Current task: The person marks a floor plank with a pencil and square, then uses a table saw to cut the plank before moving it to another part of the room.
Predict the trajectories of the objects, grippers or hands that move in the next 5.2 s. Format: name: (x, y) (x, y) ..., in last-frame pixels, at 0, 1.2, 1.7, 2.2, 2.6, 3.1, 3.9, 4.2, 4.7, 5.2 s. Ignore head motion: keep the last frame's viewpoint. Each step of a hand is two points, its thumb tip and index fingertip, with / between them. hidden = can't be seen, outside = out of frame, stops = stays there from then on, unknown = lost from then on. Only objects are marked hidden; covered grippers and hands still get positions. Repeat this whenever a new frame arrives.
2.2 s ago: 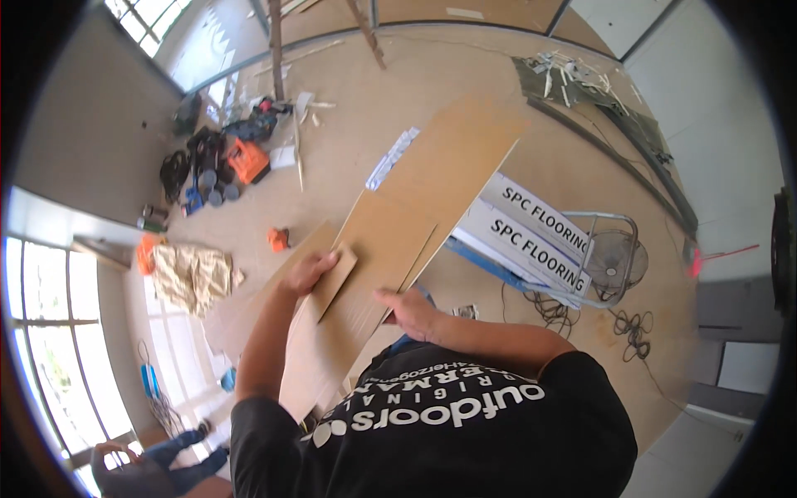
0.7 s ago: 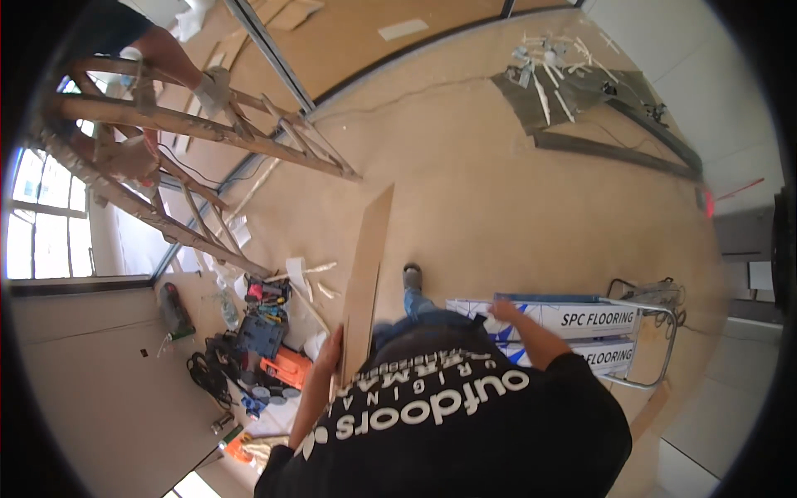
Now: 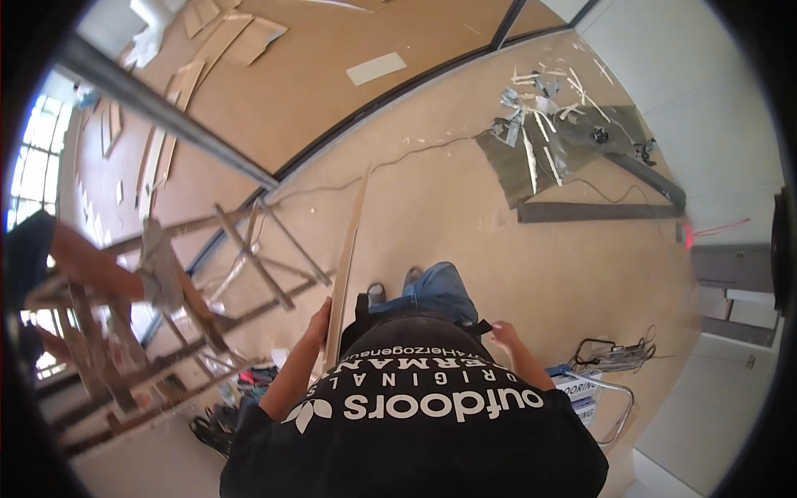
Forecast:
bundle of long wood-look floor planks: (345, 274) (416, 8) outside outside outside outside outside outside outside outside
short wood-look plank offcut: hidden (486, 24) (486, 24) (486, 24) (486, 24) (486, 24) outside outside outside (394, 26)
left hand: (327, 297)/(341, 313) (405, 11)/(410, 17) outside outside outside outside outside outside outside outside
right hand: (486, 329)/(486, 327) (517, 110)/(519, 113) (503, 2)/(503, 6) (496, 9)/(498, 15) (489, 4)/(489, 10) (488, 31)/(493, 37) outside outside outside (373, 26)/(374, 28)

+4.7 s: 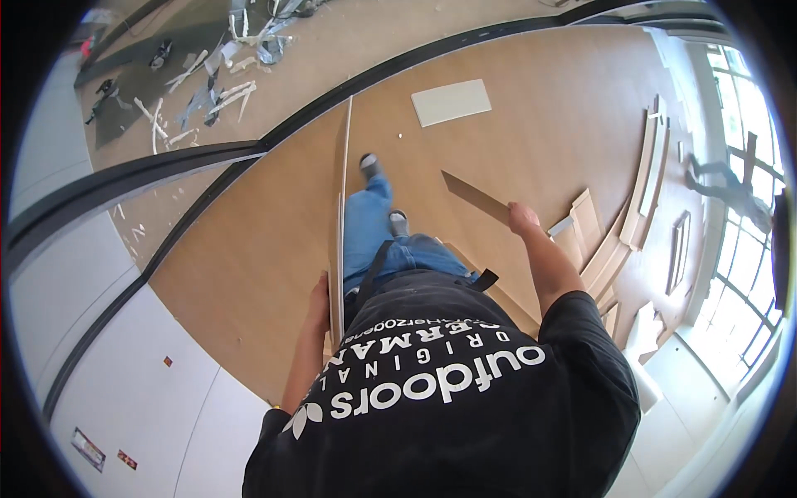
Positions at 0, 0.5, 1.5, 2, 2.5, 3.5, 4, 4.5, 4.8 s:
bundle of long wood-look floor planks: (339, 237) (367, 198) (391, 215) (405, 189) (449, 101) outside hidden hidden hidden
short wood-look plank offcut: (483, 202) (449, 113) (441, 107) (447, 116) (555, 128) (575, 19) outside hidden hidden
short plank offcut with white backing: (451, 102) (451, 102) (452, 103) (450, 121) (558, 135) (577, 26) outside hidden hidden
left hand: (323, 270)/(337, 285) (359, 224)/(372, 237) (404, 236)/(419, 237) (402, 215)/(418, 226) (413, 138)/(425, 151) outside unknown
right hand: (512, 214)/(509, 213) (484, 111)/(481, 112) (456, 98)/(453, 93) (476, 121)/(477, 124) (560, 152)/(564, 155) (586, 30)/(587, 32) outside unknown

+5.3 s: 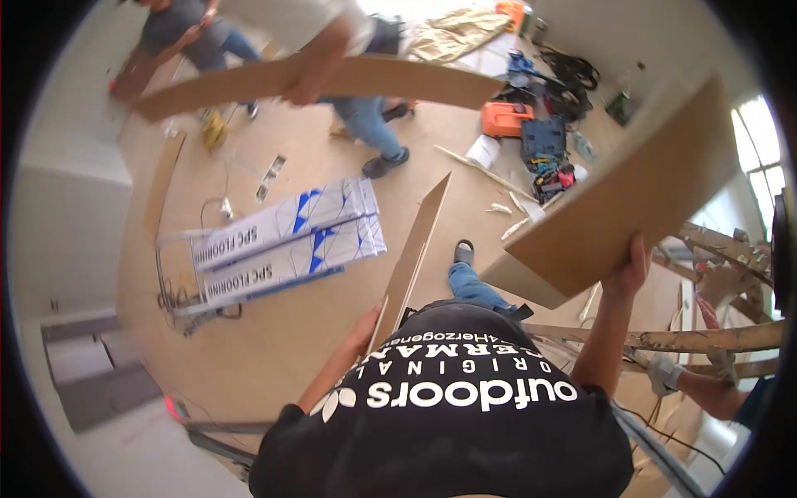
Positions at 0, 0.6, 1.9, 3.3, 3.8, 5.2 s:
bundle of long wood-look floor planks: (407, 271) (422, 116) outside outside outside outside
short wood-look plank offcut: (623, 199) (588, 6) outside outside outside outside
short plank offcut with white backing: (610, 214) (579, 7) outside outside outside outside
left hand: (378, 304)/(393, 312) (397, 133)/(408, 152) outside outside outside outside
right hand: (642, 238)/(642, 212) outside/(598, 3) outside outside outside outside

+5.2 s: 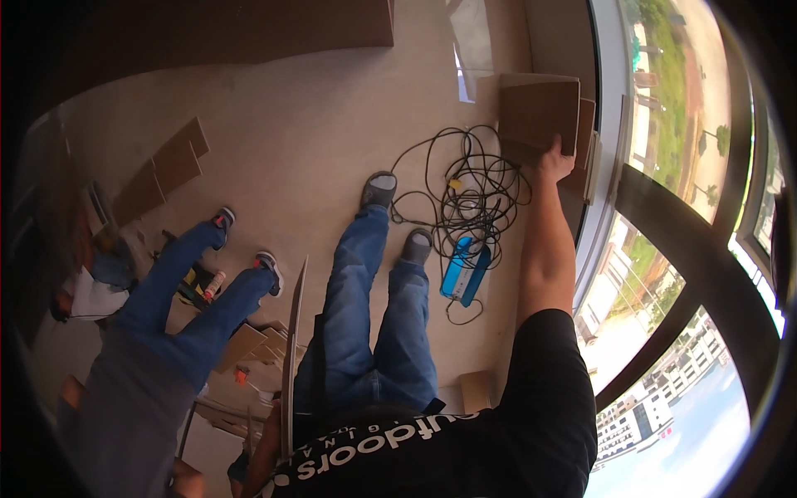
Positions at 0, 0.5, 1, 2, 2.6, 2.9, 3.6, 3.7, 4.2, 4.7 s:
bundle of long wood-look floor planks: (291, 367) (311, 378) (364, 437) (358, 433) (378, 445) (369, 430) (335, 466) (328, 466) (307, 463) (279, 461)
left hand: (281, 406)/(293, 408) (301, 409)/(315, 408) (355, 451)/(375, 442) (382, 443)/(386, 433) (398, 458)/(402, 446) (387, 443)/(392, 430) (344, 470)/(345, 470) (338, 470)/(340, 472) (311, 466)/(311, 464) (279, 464)/(280, 459)
right hand: (557, 135)/(563, 135) (524, 178)/(533, 179) (439, 302)/(444, 290) (314, 422)/(316, 415) (282, 378)/(282, 372) (262, 410)/(262, 404) (270, 413)/(271, 411) (262, 405)/(263, 402) (246, 413)/(245, 410) (228, 417)/(229, 415)

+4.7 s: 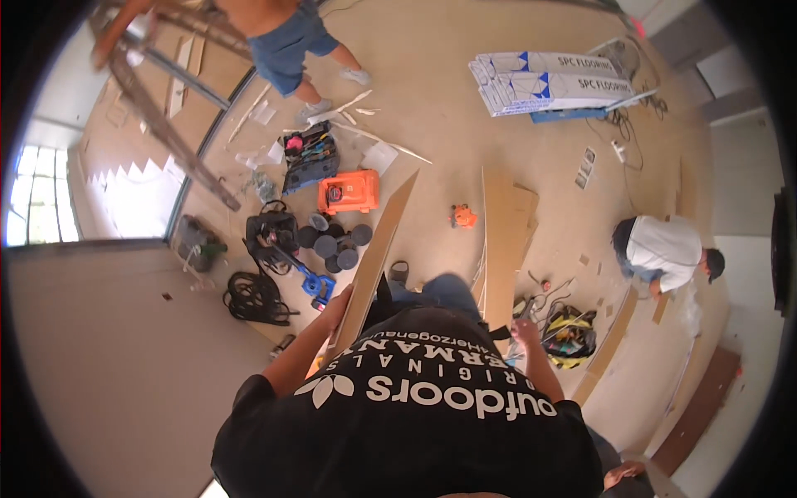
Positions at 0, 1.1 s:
bundle of long wood-look floor planks: (371, 268) (423, 13)
left hand: (372, 279)/(385, 297) (413, 11)/(422, 28)
right hand: (533, 327)/(531, 326) (560, 76)/(559, 78)

